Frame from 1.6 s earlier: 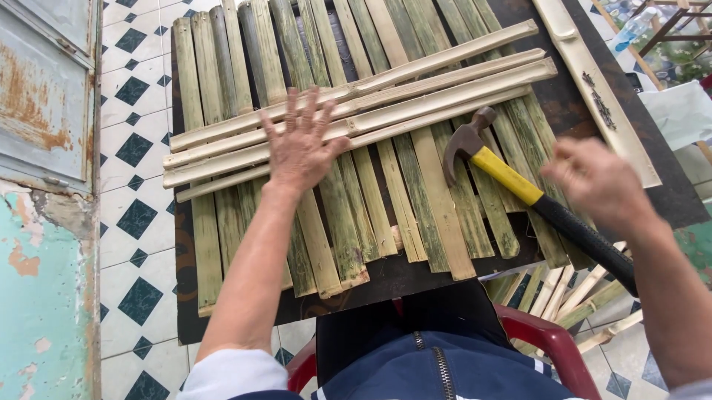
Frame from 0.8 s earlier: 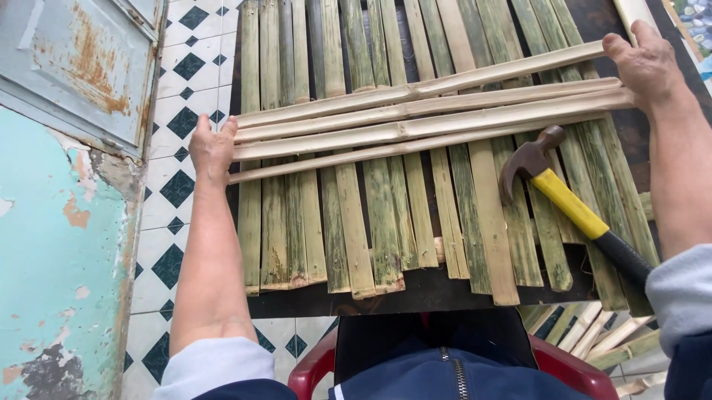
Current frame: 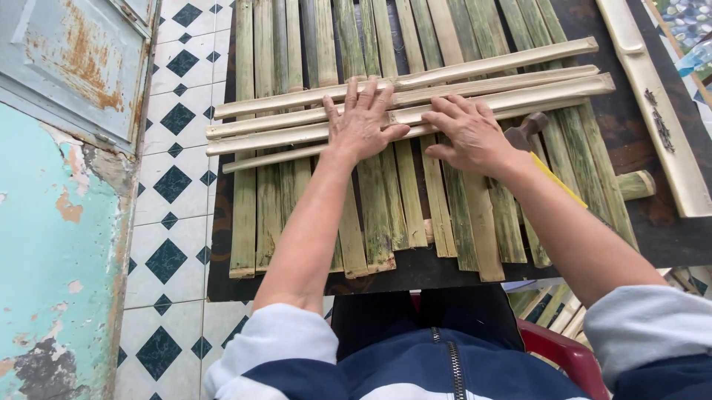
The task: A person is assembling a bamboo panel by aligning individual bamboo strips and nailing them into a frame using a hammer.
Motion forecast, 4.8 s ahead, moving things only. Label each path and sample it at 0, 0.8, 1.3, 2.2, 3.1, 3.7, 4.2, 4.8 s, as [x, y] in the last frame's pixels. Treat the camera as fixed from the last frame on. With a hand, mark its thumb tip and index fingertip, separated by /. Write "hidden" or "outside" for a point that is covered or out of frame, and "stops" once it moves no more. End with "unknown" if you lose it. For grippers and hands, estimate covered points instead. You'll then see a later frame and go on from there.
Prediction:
claw hammer with yellow and black handle: [565, 190] [577, 225] [571, 250] [524, 305] [482, 313] [481, 310] [486, 310] [494, 304]
pale slightly bent bamboo strip: [406, 81] [412, 97] [423, 125] [411, 128] stops
pale narrow bamboo strip: [406, 98] [415, 113] [422, 142] [411, 146] stops
pale wide bamboo strip: [409, 116] [416, 131] [423, 159] [412, 164] stops
pale thinnest bamboo strip: [412, 132] [425, 144] [437, 176] [412, 181] stops
left hand: [407, 125]/[387, 82] [427, 135]/[409, 91] [435, 167]/[418, 112] [413, 238]/[407, 218] [414, 233]/[412, 234] stops
right hand: [431, 152]/[426, 117] [564, 230]/[584, 226] [567, 251]/[560, 241] [524, 309]/[500, 278] [487, 308]/[465, 276] [483, 307]/[462, 275] [482, 307]/[459, 278] [484, 299]/[473, 269]

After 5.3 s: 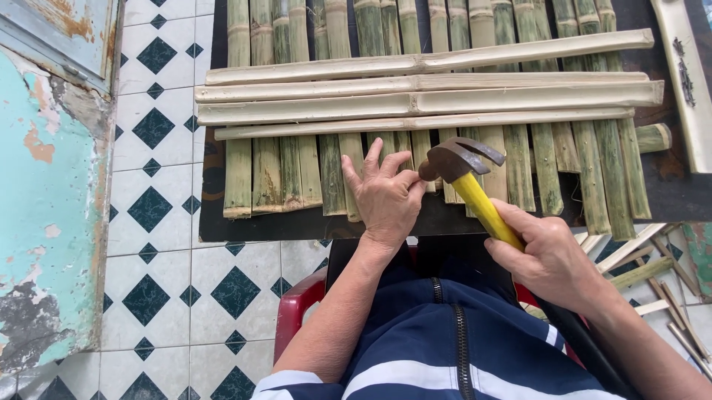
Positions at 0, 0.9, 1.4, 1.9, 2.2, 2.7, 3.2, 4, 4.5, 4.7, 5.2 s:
claw hammer with yellow and black handle: [507, 238] [512, 242] [508, 241] [509, 242] [508, 243] [506, 239] [506, 240] [512, 240] [532, 238] stops
left hand: [424, 177]/[422, 180] [425, 177]/[421, 183] [423, 178]/[421, 183] [423, 178]/[421, 182] [422, 179]/[421, 183] [423, 178]/[421, 181] [422, 180]/[421, 182] [424, 178]/[421, 184] [432, 205]/[433, 166] [431, 201]/[434, 168] [399, 156]/[410, 130]
right hand: [490, 245]/[475, 205] [491, 246]/[478, 201] [490, 246]/[476, 204] [491, 248]/[475, 205] [490, 248]/[474, 205] [490, 246]/[476, 201] [490, 249]/[477, 202] [494, 247]/[480, 199] [515, 244]/[504, 205] stops

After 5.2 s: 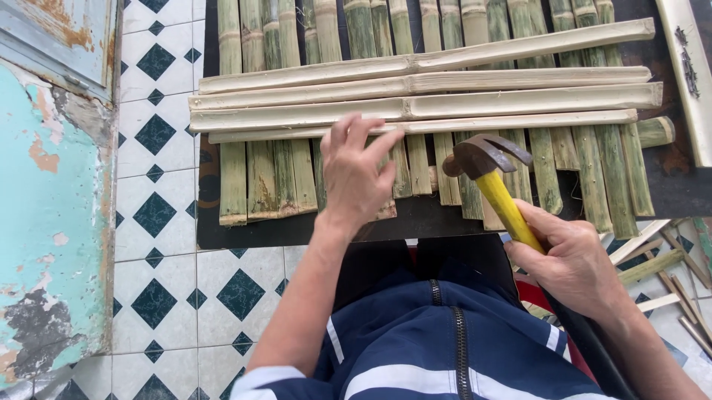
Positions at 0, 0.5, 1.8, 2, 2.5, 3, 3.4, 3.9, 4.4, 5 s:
claw hammer with yellow and black handle: [526, 238] [535, 229] [498, 241] [503, 239] [506, 237] [504, 236] [502, 237] stops
pale slightly bent bamboo strip: [425, 61] [421, 26] [415, 17] stops
pale narrow bamboo strip: [423, 83] [421, 45] [415, 38] stops
pale wide bamboo strip: [421, 107] [420, 68] [417, 61] stops
pale thinnest bamboo strip: [421, 127] [422, 88] [418, 80] stops
left hand: [393, 157]/[403, 130] [420, 101]/[415, 53] [420, 180]/[418, 177] stops
right hand: [509, 248]/[497, 206] [520, 240]/[510, 197] [485, 254]/[473, 208] [489, 253]/[471, 204] [491, 252]/[477, 198] [491, 250]/[476, 199] [492, 248]/[475, 199] [490, 250]/[470, 200] stops

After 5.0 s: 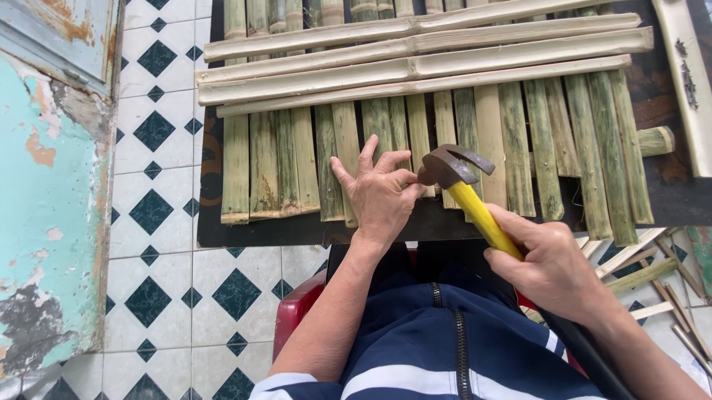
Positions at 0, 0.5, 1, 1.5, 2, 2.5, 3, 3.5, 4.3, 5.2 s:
claw hammer with yellow and black handle: [502, 242] [502, 242] [552, 173] [562, 177] stops
green bamboo slat panel: [417, 106] [417, 106] [417, 106] [417, 106] [415, 103] [410, 98] [434, 95] [462, 75] stops
split bamboo tray holding nails: [683, 50] [683, 50] [683, 50] [683, 50] [683, 50] [683, 50] [683, 50] [683, 50] outside [675, 53]
left hand: [427, 180]/[422, 184] [427, 180]/[421, 185] [390, 156]/[392, 141] [353, 115]/[335, 63] [255, 123]/[212, 125] [236, 116]/[224, 130] [243, 125]/[232, 130] [234, 129]/[221, 125] [386, 102]/[368, 46] [392, 94]/[374, 43]
right hand: [491, 254]/[472, 203] [493, 254]/[478, 201] [545, 175]/[527, 143] [588, 72]/[594, 55] [591, 85]/[624, 75] [586, 89]/[619, 79] [591, 90]/[622, 79] [627, 67]/[636, 53] [685, 105]/outside [683, 126]/[695, 119]

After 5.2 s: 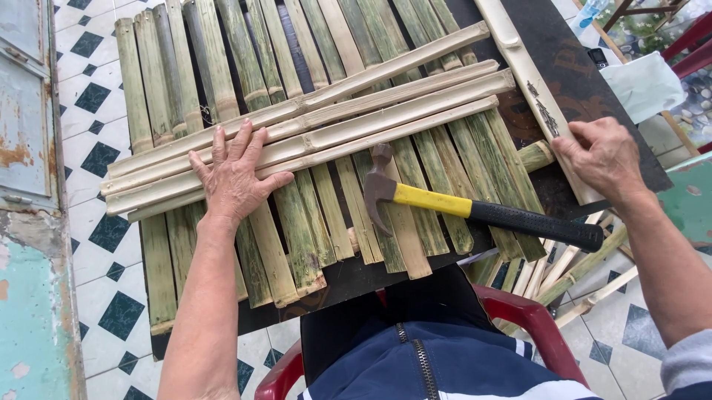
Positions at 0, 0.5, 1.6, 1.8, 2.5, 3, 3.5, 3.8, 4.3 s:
pale slightly bent bamboo strip: [306, 102] [304, 105] [293, 122] [303, 110] [569, 43] [560, 75] [552, 64] [609, 72] [609, 72]
pale wide bamboo strip: [314, 141] [312, 143] [318, 137] [322, 143] [317, 164] [313, 148] [330, 138] [354, 120] [621, 44]
left hand: [291, 173]/[265, 131] [283, 178]/[265, 134] [274, 163]/[248, 140] [284, 163]/[249, 149] [265, 172]/[250, 156] [263, 155]/[239, 140] [277, 140]/[258, 122] [306, 113]/[288, 95] [328, 130]/[316, 89]
right hand: [555, 136]/[566, 126] [403, 76]/[405, 38] [373, 112]/[383, 118] [377, 98]/[393, 109] [596, 101]/[612, 104] [577, 119]/[572, 100] [571, 106]/[553, 81] [537, 137]/[511, 103] [625, 133]/[651, 101]

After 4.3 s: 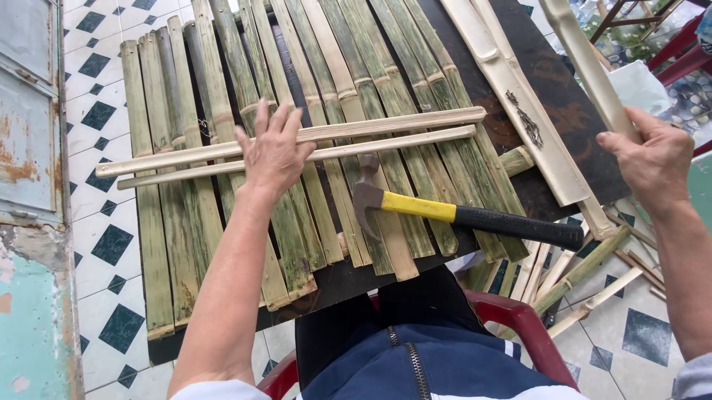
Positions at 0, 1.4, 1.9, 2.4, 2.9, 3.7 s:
pale narrow bamboo strip: [308, 134] [532, 59] [547, 68] [530, 69] stops
pale wide bamboo strip: [584, 56] [520, 68] stops
pale thinnest bamboo strip: [314, 156] [314, 156] [309, 159] [319, 139] [555, 72] [534, 82]
left hand: [314, 140]/[302, 103] [332, 129]/[332, 93] [302, 168]/[302, 160] [314, 131]/[319, 135] [360, 147]/[363, 103] [294, 240]/[277, 208]
right hand: [594, 137]/[616, 107] [563, 133]/[574, 101] [579, 143]/[603, 131] [520, 142]/[537, 98] [576, 136]/[583, 113] [505, 176]/[513, 155]

